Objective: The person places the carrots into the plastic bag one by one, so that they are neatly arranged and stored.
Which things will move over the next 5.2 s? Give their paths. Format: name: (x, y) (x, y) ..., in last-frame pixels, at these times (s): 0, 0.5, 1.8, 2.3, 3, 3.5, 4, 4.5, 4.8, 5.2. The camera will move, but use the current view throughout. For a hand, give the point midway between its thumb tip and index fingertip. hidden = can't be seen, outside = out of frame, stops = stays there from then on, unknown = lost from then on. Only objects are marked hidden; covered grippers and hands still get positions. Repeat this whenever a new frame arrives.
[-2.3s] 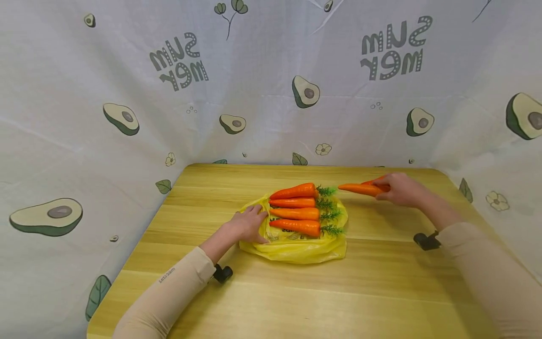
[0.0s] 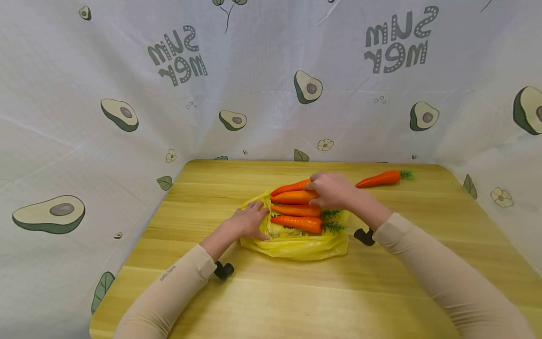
right hand: (318, 200) (316, 204) (333, 186) (358, 176) (379, 175) (386, 177) (391, 180) (401, 181) stops

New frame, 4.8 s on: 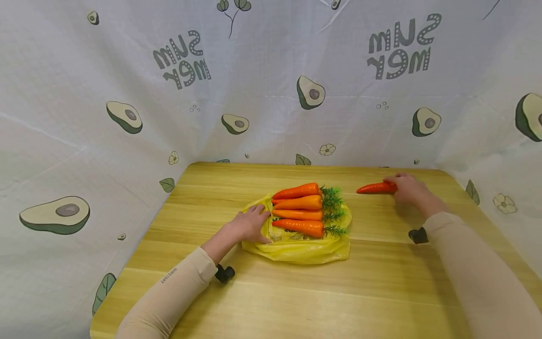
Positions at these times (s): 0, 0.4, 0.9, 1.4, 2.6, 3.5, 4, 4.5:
red-orange carrot: (381, 188) (381, 190) (382, 190) (381, 189) (371, 182) (356, 178) (342, 182) (330, 190)
right hand: (405, 187) (405, 188) (405, 190) (404, 190) (392, 184) (375, 180) (362, 186) (348, 194)

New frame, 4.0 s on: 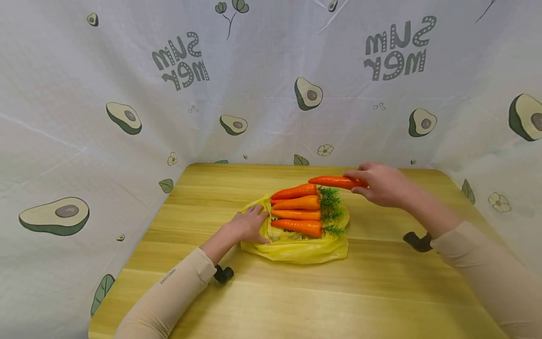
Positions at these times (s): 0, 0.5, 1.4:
red-orange carrot: (340, 182) (328, 190) (305, 209)
right hand: (359, 186) (346, 194) (323, 213)

